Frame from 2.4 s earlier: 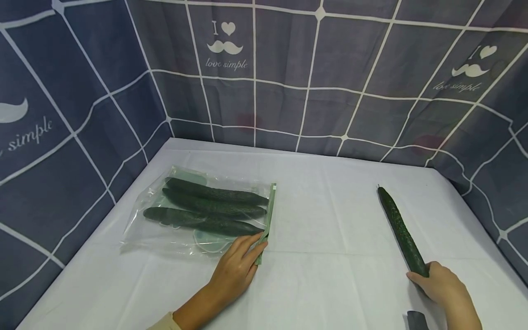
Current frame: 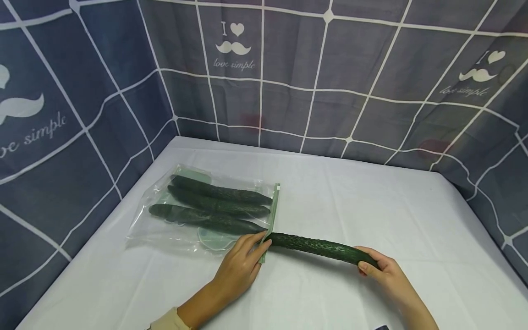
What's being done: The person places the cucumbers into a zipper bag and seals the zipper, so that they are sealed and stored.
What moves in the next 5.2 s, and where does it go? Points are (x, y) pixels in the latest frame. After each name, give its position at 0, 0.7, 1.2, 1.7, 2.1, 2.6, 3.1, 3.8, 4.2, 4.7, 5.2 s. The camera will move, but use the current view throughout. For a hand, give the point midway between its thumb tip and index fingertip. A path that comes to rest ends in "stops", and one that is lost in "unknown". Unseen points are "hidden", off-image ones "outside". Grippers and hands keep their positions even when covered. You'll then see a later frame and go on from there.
dark green cucumber: (322, 247) (296, 243) (272, 245) (231, 235) (229, 235) (235, 235) (235, 235) (233, 237) (230, 236) (222, 233) (212, 234)
right hand: (356, 259) (334, 258) (308, 257) (267, 247) (266, 247) (287, 250) (292, 251) (289, 251) (286, 247) (277, 240) (268, 243)

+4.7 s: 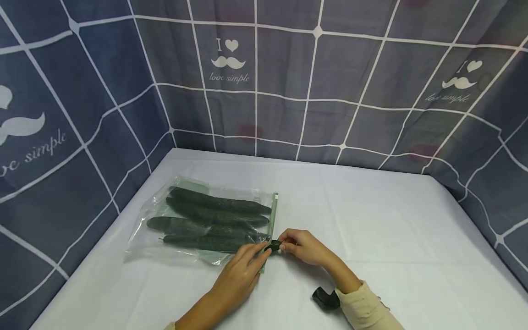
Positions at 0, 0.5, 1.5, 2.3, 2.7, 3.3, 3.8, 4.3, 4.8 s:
dark green cucumber: (222, 244) (212, 245) (207, 247) stops
left hand: (262, 263) (262, 266) (263, 268) (268, 275) (273, 282) (273, 260) (268, 289) (267, 288) (267, 213)
right hand: (276, 248) (267, 252) (262, 254) (281, 245) (284, 225) (279, 231) (275, 238) (273, 237) (280, 206)

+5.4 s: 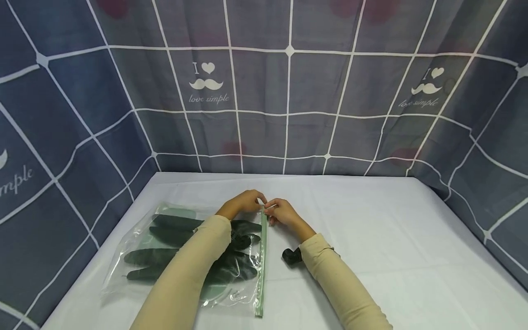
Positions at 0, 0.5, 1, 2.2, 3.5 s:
left hand: (262, 208) (262, 206) (261, 203) (259, 199) (257, 198)
right hand: (262, 212) (262, 226) (260, 244) (258, 267) (260, 299)

